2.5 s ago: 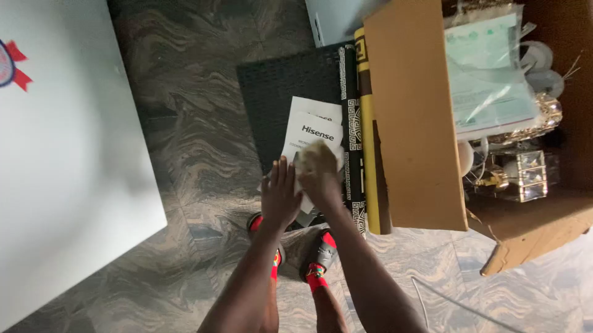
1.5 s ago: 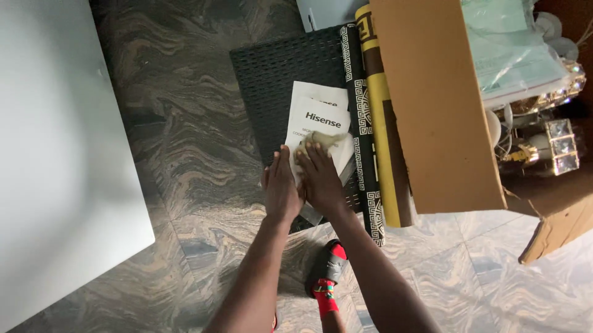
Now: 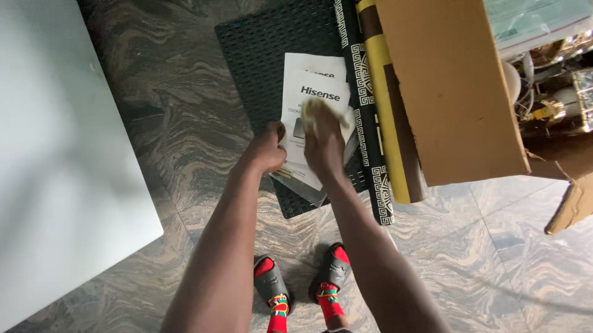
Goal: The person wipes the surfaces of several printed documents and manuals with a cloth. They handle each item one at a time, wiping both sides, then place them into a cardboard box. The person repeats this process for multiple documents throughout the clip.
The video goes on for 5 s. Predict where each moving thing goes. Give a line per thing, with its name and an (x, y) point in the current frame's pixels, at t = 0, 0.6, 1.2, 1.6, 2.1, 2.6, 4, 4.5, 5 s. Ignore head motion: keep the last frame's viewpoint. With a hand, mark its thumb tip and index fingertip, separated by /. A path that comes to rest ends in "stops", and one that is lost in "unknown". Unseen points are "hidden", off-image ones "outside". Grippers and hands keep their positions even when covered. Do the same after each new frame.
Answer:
beige cleaning cloth: (322, 115) (308, 116) (327, 130) (324, 137) (303, 134) (311, 94) (321, 130) (304, 111) (302, 138)
white Hisense microwave recipe booklet: (315, 120) (314, 116) (310, 110) (310, 106) (310, 108) (307, 110) (306, 120) (308, 113) (303, 117)
left hand: (279, 149)/(278, 121) (283, 150)/(276, 119) (284, 151)/(276, 114) (279, 116)/(274, 106) (283, 126)/(275, 113) (294, 162)/(286, 119) (278, 158)/(277, 125) (272, 124)/(275, 118) (276, 142)/(272, 122)
right hand: (309, 121)/(314, 101) (289, 142)/(289, 114) (306, 155)/(314, 130) (305, 162)/(308, 135) (288, 165)/(280, 145) (297, 114)/(297, 91) (299, 150)/(314, 122) (283, 138)/(283, 113) (289, 175)/(278, 156)

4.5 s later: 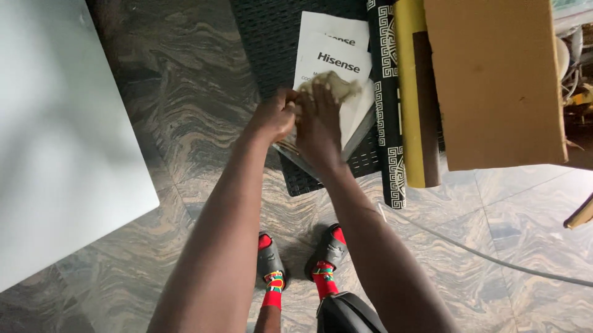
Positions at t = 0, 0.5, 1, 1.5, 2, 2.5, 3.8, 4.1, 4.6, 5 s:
beige cleaning cloth: (327, 91) (321, 120) (337, 159) (331, 166) (329, 164) (311, 158) (318, 119) (320, 90) (347, 88) (342, 124)
white Hisense microwave recipe booklet: (330, 94) (324, 98) (319, 91) (320, 90) (323, 90) (306, 80) (312, 113) (313, 121) (317, 124) (318, 125)
left hand: (291, 102)/(294, 96) (292, 122)/(290, 101) (313, 149)/(289, 95) (313, 143)/(291, 94) (321, 145)/(295, 100) (283, 124)/(289, 114) (287, 164)/(298, 164) (299, 159)/(301, 160) (301, 160)/(307, 162) (302, 160)/(307, 167)
right hand: (301, 118)/(305, 92) (303, 158)/(293, 137) (343, 139)/(349, 135) (339, 143)/(346, 131) (343, 140)/(342, 126) (310, 161)/(305, 127) (292, 148)/(293, 128) (290, 124)/(292, 93) (319, 112)/(329, 81) (320, 145)/(328, 120)

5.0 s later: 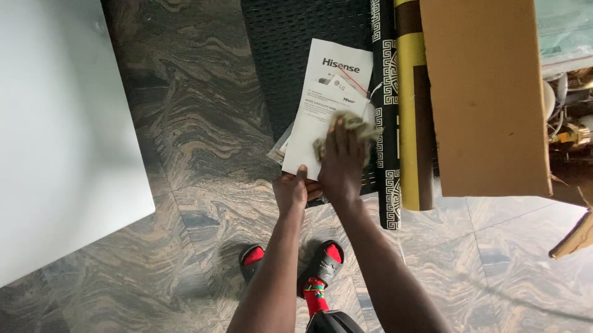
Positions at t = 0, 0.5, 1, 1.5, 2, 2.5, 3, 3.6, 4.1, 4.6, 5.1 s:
beige cleaning cloth: (347, 132) (316, 137) (312, 158) (341, 108) (328, 153) (319, 157) (309, 122) (311, 159) (425, 323) outside hidden
white Hisense microwave recipe booklet: (322, 132) (324, 132) (319, 125) (312, 130) (314, 129) (319, 129) (320, 139) (289, 122) (400, 218) outside outside
left hand: (305, 166)/(310, 173) (296, 165)/(306, 176) (279, 162)/(297, 163) (287, 162)/(300, 166) (289, 164)/(301, 170) (302, 174)/(307, 167) (304, 176)/(310, 180) (277, 164)/(275, 163) (356, 278)/(363, 266) outside/(467, 273) outside
right hand: (324, 152)/(333, 127) (316, 151)/(316, 129) (304, 186)/(297, 167) (344, 128)/(320, 107) (320, 178)/(322, 148) (324, 178)/(315, 158) (292, 146)/(293, 120) (322, 158)/(317, 143) (442, 282)/(432, 251) outside unknown

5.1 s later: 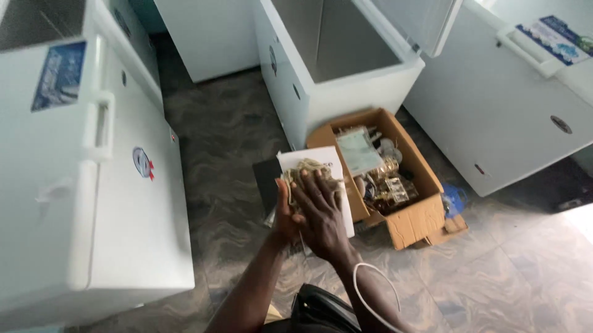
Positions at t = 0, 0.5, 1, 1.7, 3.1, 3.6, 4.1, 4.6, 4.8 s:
beige cleaning cloth: (308, 177) (329, 149) (322, 169) (340, 163) (323, 197) (324, 198) (330, 211) (337, 178) (326, 177)
white Hisense microwave recipe booklet: (317, 192) (315, 195) (330, 192) (343, 213) (331, 187) (333, 178) (314, 174) (319, 187) (323, 194)
left hand: (277, 181)/(312, 171) (295, 169)/(322, 166) (287, 165)/(326, 161) (315, 181)/(341, 168) (279, 167)/(317, 163) (296, 156)/(324, 157) (281, 156)/(302, 149) (290, 166)/(317, 162) (294, 173)/(321, 168)
right hand: (292, 209)/(296, 179) (319, 169)/(327, 145) (320, 207)/(314, 177) (343, 168)/(343, 146) (325, 217)/(315, 199) (318, 219)/(315, 196) (324, 227)/(316, 213) (335, 193)/(332, 171) (319, 191)/(314, 169)

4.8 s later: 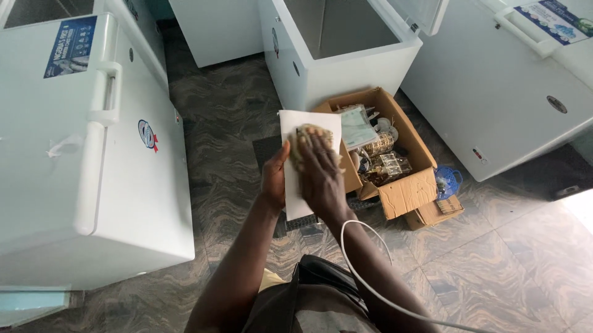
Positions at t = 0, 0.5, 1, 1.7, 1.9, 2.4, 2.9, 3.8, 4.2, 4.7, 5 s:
beige cleaning cloth: (311, 143) (314, 134) (327, 132) (314, 152) (297, 154) (339, 154) (343, 157) (329, 133) (303, 147) (291, 176) (345, 131)
white Hisense microwave recipe booklet: (310, 164) (311, 167) (316, 164) (309, 153) (306, 145) (319, 157) (306, 160) (314, 162) (310, 147) (302, 143) (313, 159)
left hand: (282, 141)/(309, 139) (286, 144)/(312, 142) (294, 144)/(318, 144) (282, 137)/(313, 134) (270, 148)/(309, 147) (300, 143)/(293, 118) (285, 156)/(299, 154) (304, 149)/(322, 149) (287, 140)/(315, 136) (270, 131)/(301, 132) (295, 142)/(313, 145)
right hand: (305, 157)/(300, 136) (307, 143)/(312, 116) (327, 139)/(339, 114) (310, 166)/(316, 142) (295, 171)/(306, 145) (331, 164)/(335, 150) (337, 162)/(330, 155) (334, 142)/(337, 124) (302, 168)/(307, 141) (300, 180)/(292, 168) (351, 139)/(349, 122)

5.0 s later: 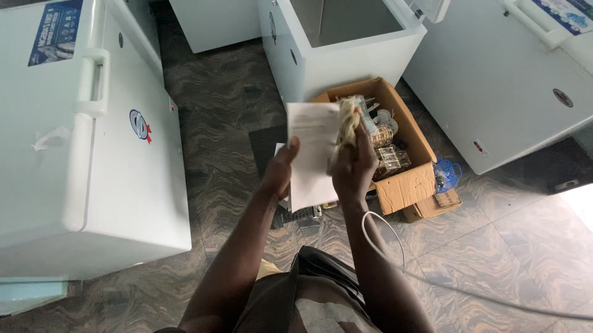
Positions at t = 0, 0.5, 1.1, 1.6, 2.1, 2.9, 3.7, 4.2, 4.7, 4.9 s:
beige cleaning cloth: (347, 127) (302, 140) (286, 174) (327, 133) (290, 171) (317, 153) (297, 165) (311, 165) (354, 159) (362, 146)
white Hisense microwave recipe booklet: (312, 155) (321, 162) (305, 150) (307, 151) (306, 144) (306, 151) (300, 121) (291, 121) (288, 119) (290, 124)
left hand: (294, 138)/(313, 141) (274, 138)/(311, 133) (261, 133)/(292, 129) (272, 129)/(305, 126) (268, 131)/(299, 135) (273, 133)/(306, 129) (286, 146)/(309, 144) (266, 135)/(299, 134) (271, 135)/(291, 131) (278, 145)/(295, 141)
right hand: (353, 136)/(351, 117) (300, 158)/(296, 137) (286, 189)/(275, 172) (331, 149)/(330, 130) (291, 186)/(283, 165) (317, 168)/(317, 146) (298, 173)/(291, 156) (305, 178)/(301, 157) (354, 158)/(351, 143) (358, 150)/(366, 130)

